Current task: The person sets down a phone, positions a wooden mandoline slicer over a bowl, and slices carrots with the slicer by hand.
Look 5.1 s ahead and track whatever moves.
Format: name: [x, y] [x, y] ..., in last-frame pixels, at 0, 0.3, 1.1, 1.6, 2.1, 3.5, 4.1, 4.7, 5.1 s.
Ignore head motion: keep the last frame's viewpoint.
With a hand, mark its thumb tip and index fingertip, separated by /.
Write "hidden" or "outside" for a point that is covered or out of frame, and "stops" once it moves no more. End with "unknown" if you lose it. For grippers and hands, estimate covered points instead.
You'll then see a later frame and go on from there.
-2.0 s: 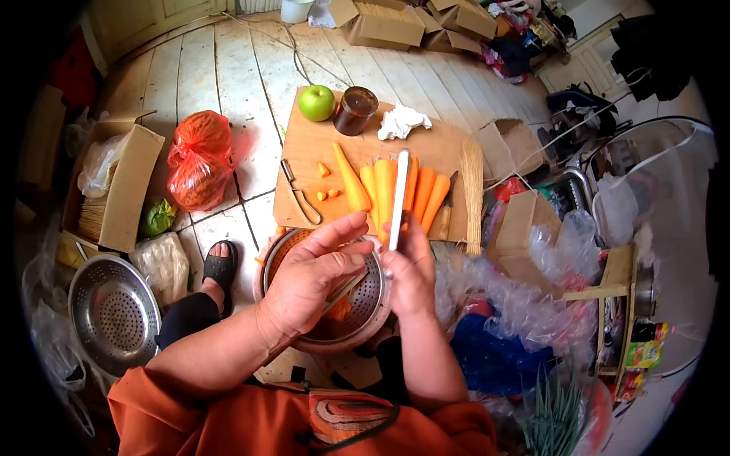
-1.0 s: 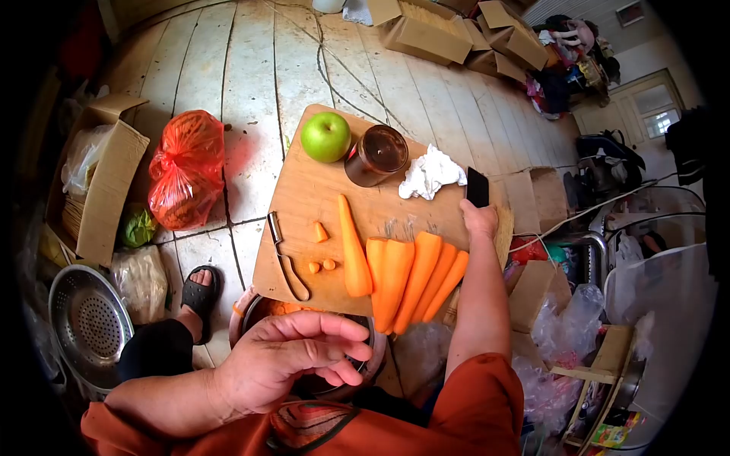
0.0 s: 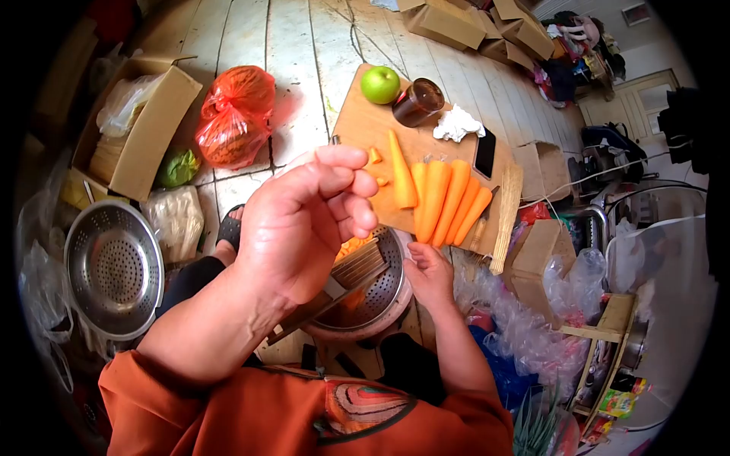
wooden mandoline slicer: [340, 280] [340, 280] [322, 292] [335, 289] [341, 292] [323, 289] [318, 296] [322, 295] [328, 294]
peeled carrot: [401, 174] [401, 170] [409, 163] [413, 298] [410, 327] [384, 358] [415, 277] [423, 317] [419, 330]
left hand: [335, 167]/[352, 158] [303, 234]/[317, 225] [270, 321]/[254, 315] [316, 300]/[317, 296] [322, 309]/[318, 288] [271, 333]/[269, 316] [267, 335]/[273, 303] [267, 331]/[272, 307] [265, 329]/[272, 319]
right hand: [408, 260]/[412, 246] [400, 210]/[408, 196] [397, 195]/[417, 179] [394, 309]/[403, 292] [392, 335]/[402, 325] [357, 376]/[371, 363] [380, 300]/[398, 279] [408, 329]/[414, 315] [408, 345]/[415, 332]

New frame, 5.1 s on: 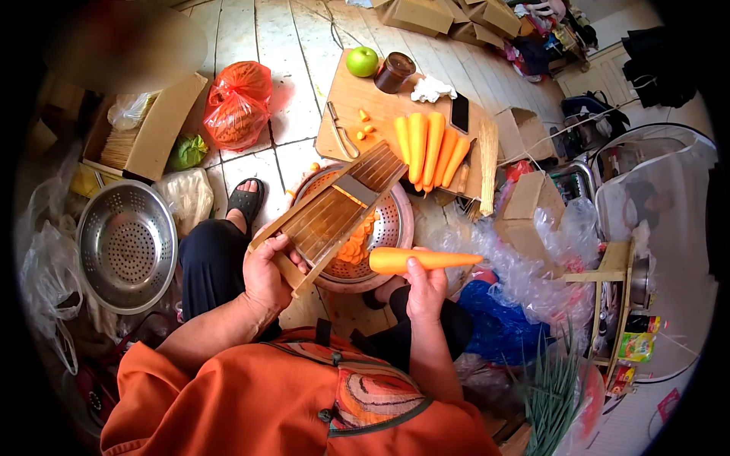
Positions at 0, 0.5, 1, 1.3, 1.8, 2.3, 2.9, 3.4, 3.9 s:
wooden mandoline slicer: [334, 212] [329, 211] [318, 216] [317, 216] [314, 214] [310, 210] stops
peeled carrot: [421, 260] [412, 245] [381, 182] [380, 183] [379, 183] [361, 195] [391, 169] [397, 168] [370, 186]
left hand: [282, 234]/[287, 229] [284, 240]/[287, 220] [288, 246]/[293, 247] [289, 248]/[293, 247] [287, 247]/[288, 241] [284, 245]/[284, 236] stops
right hand: [412, 261]/[416, 250] [400, 244]/[405, 233] [359, 192]/[371, 176] [355, 194]/[370, 176] [356, 194]/[369, 174] [340, 206]/[349, 184] [369, 179]/[381, 165] [376, 175]/[384, 166] [346, 194]/[357, 182]

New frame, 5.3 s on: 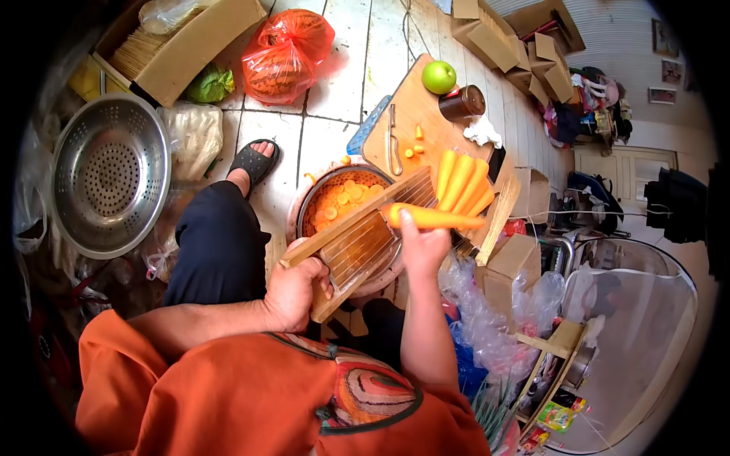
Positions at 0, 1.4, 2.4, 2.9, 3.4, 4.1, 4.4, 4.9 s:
wooden mandoline slicer: [358, 241] [386, 239] [380, 237] stops
peeled carrot: [433, 218] [430, 208] [431, 208] [409, 236] [412, 226] [422, 214] [414, 224] [414, 226]
right hand: [402, 213]/[411, 211] [420, 202]/[436, 197] [418, 208]/[430, 202] [395, 241]/[410, 224] [396, 232]/[413, 216] [412, 212]/[422, 206] [396, 227]/[412, 215] [397, 227]/[408, 216]

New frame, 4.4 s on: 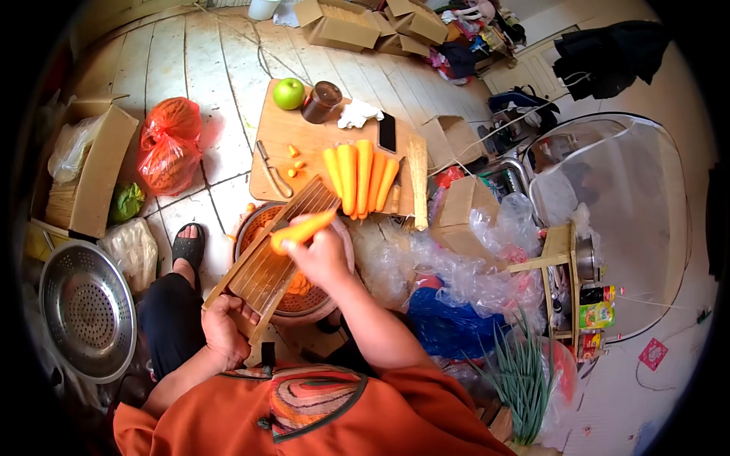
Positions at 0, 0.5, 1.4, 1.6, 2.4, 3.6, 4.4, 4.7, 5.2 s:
peeled carrot: [301, 231] [301, 234] [305, 225] [304, 226] [322, 208] [289, 253] [303, 243] [321, 219] [293, 252]
right hand: [286, 243]/[296, 225] [284, 242]/[293, 228] [289, 236]/[302, 221] [288, 238]/[301, 225] [314, 204]/[328, 198] [281, 254]/[292, 238] [290, 248]/[299, 233] [308, 220]/[316, 213] [281, 251]/[289, 237]

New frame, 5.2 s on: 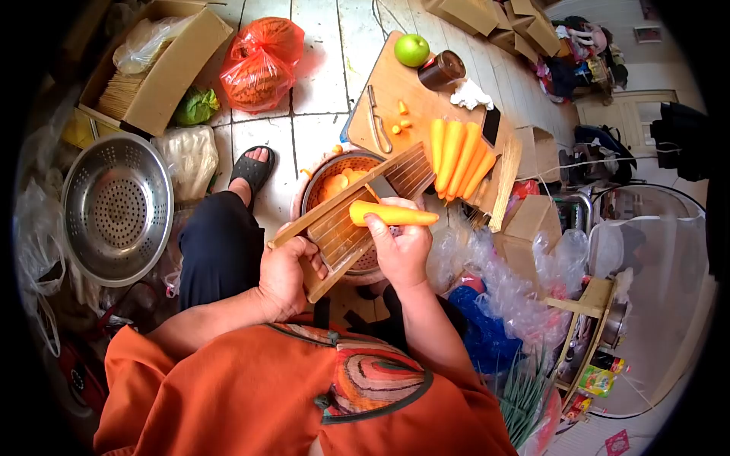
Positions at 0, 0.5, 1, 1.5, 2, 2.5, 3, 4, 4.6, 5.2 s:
wooden mandoline slicer: [351, 214] [357, 216] [358, 218] [362, 221] [364, 222] [364, 206] [364, 188] [364, 188] [368, 192] [369, 205]
peeled carrot: [390, 214] [409, 195] [414, 191] [397, 203] [401, 203] [378, 199] [348, 208] [348, 213] [362, 203] [399, 197]
left hand: [311, 246]/[311, 241] [314, 246]/[313, 236] [313, 244]/[313, 242] [314, 242]/[312, 225] [314, 240]/[311, 230] [298, 231]/[295, 225] [293, 219]/[297, 213] [298, 220]/[300, 216] [301, 223]/[302, 222] [316, 234]/[314, 232]
right hand: [378, 209]/[390, 197] [390, 194]/[402, 188] [396, 187]/[408, 184] [371, 211]/[388, 201] [376, 217]/[396, 201] [363, 220]/[367, 221] [355, 187]/[356, 180] [374, 189]/[377, 195] [349, 222]/[353, 223] [417, 218]/[433, 193]

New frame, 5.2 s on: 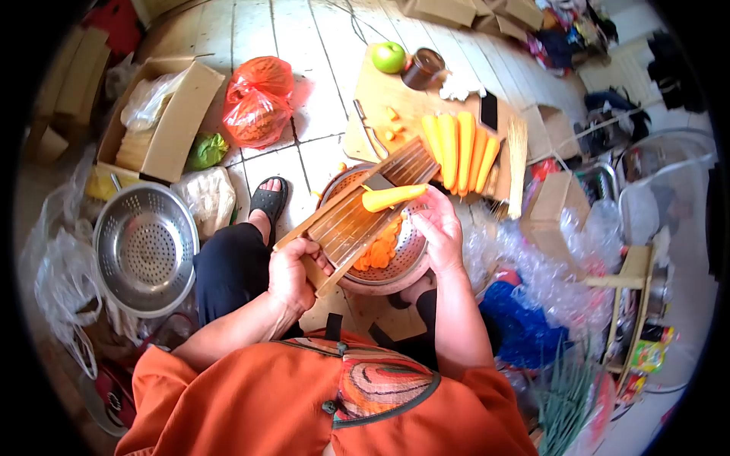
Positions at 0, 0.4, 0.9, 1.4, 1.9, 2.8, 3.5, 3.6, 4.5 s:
wooden mandoline slicer: [359, 209] [340, 219] [334, 216] [332, 218] [328, 222] [325, 223] [321, 223] [321, 224] [326, 219]
peeled carrot: [392, 197] [393, 198] [425, 178] [383, 210] [396, 195] [410, 179] stops
left hand: [313, 243]/[312, 242] [312, 231]/[312, 246] [310, 226]/[308, 241] [308, 228]/[305, 242] [309, 230]/[304, 245] stops
right hand: [413, 214]/[427, 187] [383, 202]/[392, 190] [418, 180]/[422, 179] [372, 216]/[380, 207] [383, 199]/[389, 195] [396, 180]/[400, 180] [387, 175]/[391, 176] [390, 176]/[394, 178] [407, 180]/[413, 175]

